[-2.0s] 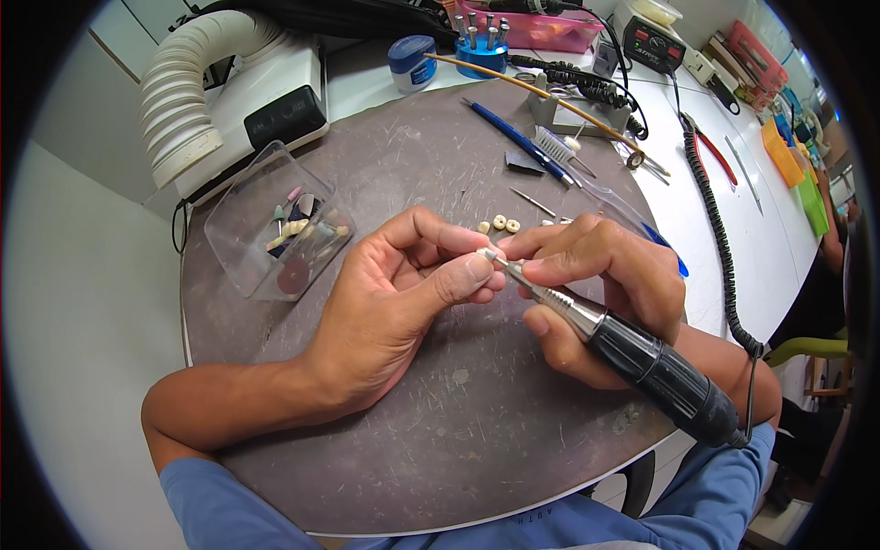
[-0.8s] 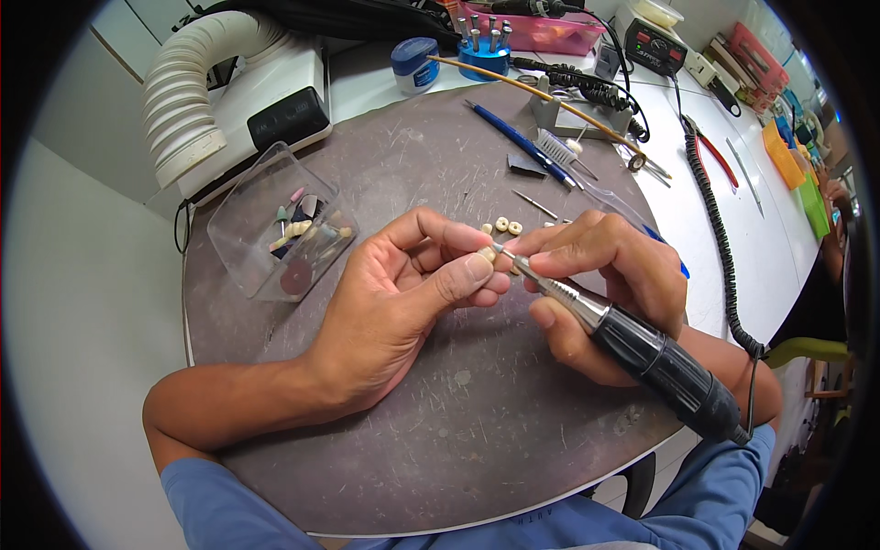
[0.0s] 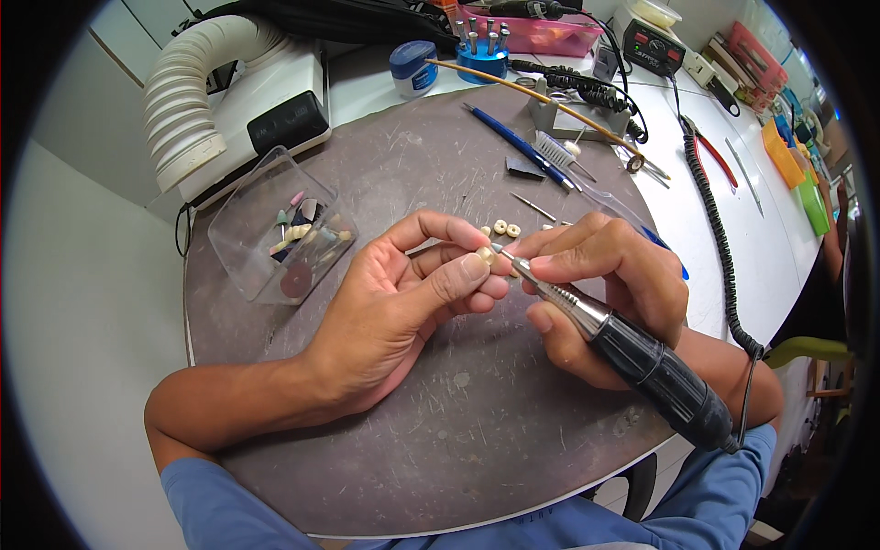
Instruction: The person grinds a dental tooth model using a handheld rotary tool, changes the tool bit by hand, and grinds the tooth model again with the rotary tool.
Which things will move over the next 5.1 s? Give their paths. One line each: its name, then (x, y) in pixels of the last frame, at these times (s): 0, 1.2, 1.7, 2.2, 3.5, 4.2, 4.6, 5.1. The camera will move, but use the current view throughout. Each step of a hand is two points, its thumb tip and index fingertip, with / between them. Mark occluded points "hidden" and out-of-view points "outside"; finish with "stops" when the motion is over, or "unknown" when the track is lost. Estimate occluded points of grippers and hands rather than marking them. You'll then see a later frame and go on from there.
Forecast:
black and silver rotary handpiece: (631, 352) (624, 350) (623, 351) (625, 347) (626, 354) (623, 368) (619, 361) (627, 337)
right hand: (537, 304)/(542, 258) (533, 303)/(533, 255) (531, 308)/(532, 259) (535, 301)/(536, 253) (533, 312)/(536, 265) (531, 340)/(540, 286) (534, 333)/(545, 279) (539, 307)/(552, 253)

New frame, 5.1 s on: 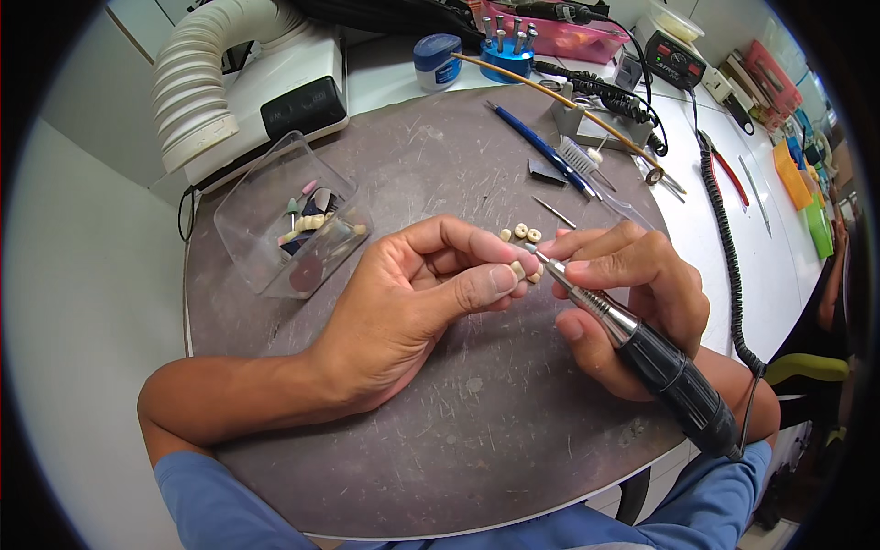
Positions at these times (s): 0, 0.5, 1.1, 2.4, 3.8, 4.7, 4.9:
black and silver rotary handpiece: (646, 352) (642, 364) (636, 384) (636, 364) stops
right hand: (562, 317)/(579, 263) (556, 328)/(573, 276) (558, 342)/(576, 294) (553, 319)/(566, 281) (551, 316)/(561, 270) (550, 313)/(566, 283) (550, 318)/(561, 271)

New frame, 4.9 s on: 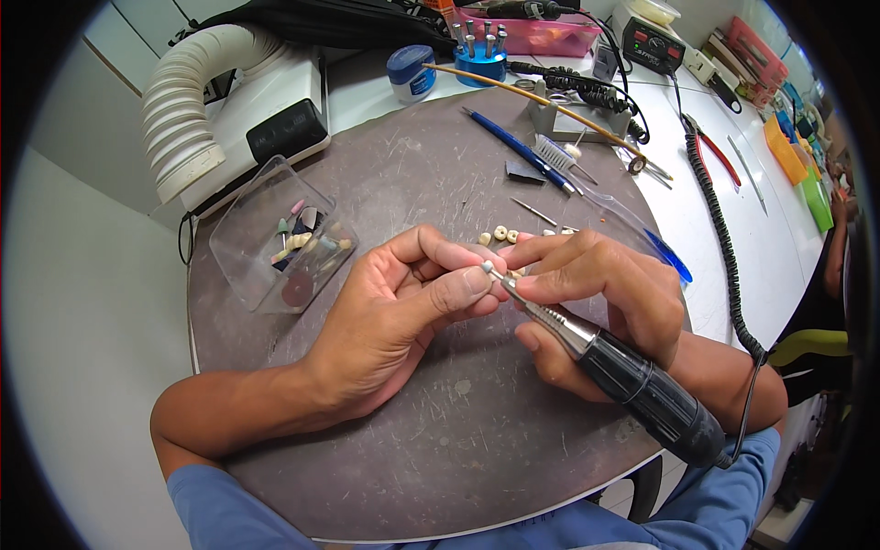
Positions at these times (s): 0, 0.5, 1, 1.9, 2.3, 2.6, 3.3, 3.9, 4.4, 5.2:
left hand: (482, 272)/(470, 263) (482, 275)/(472, 266) (481, 273)/(468, 263) (475, 273)/(471, 258) (468, 271)/(468, 252) (467, 270)/(469, 254) (481, 266)/(478, 241) (483, 271)/(475, 233) stops

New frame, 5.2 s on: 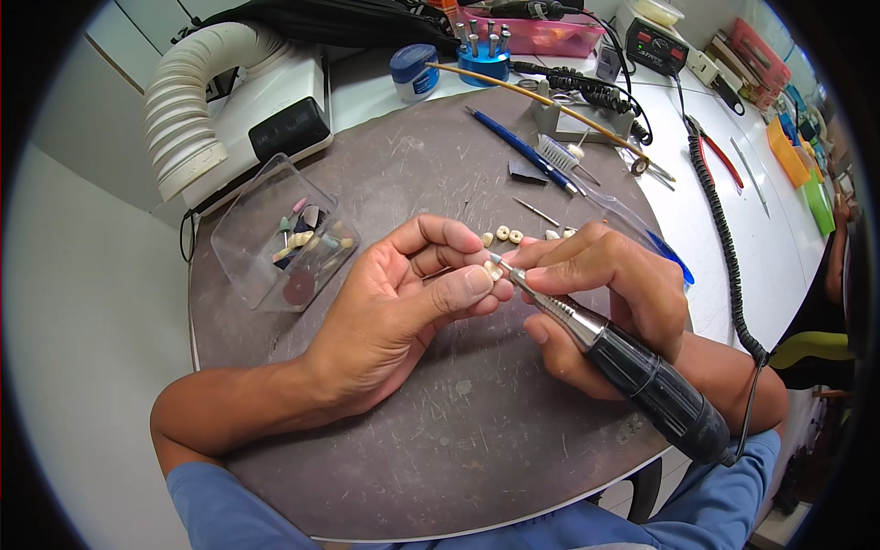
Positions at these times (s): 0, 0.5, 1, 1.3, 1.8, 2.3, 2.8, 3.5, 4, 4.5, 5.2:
black and silver rotary handpiece: (626, 359) (618, 366) (615, 366) (613, 366) (626, 356) (612, 383) (621, 369) (621, 363) (625, 353) (623, 363) (622, 356)
left hand: (486, 271)/(473, 235) (483, 266)/(473, 234) (483, 268)/(474, 234) (482, 267)/(473, 234) (481, 266)/(476, 233) (479, 263)/(486, 240) (492, 271)/(502, 243) (487, 268)/(493, 249) (488, 269)/(490, 245) (484, 268)/(499, 252) (487, 267)/(505, 255)

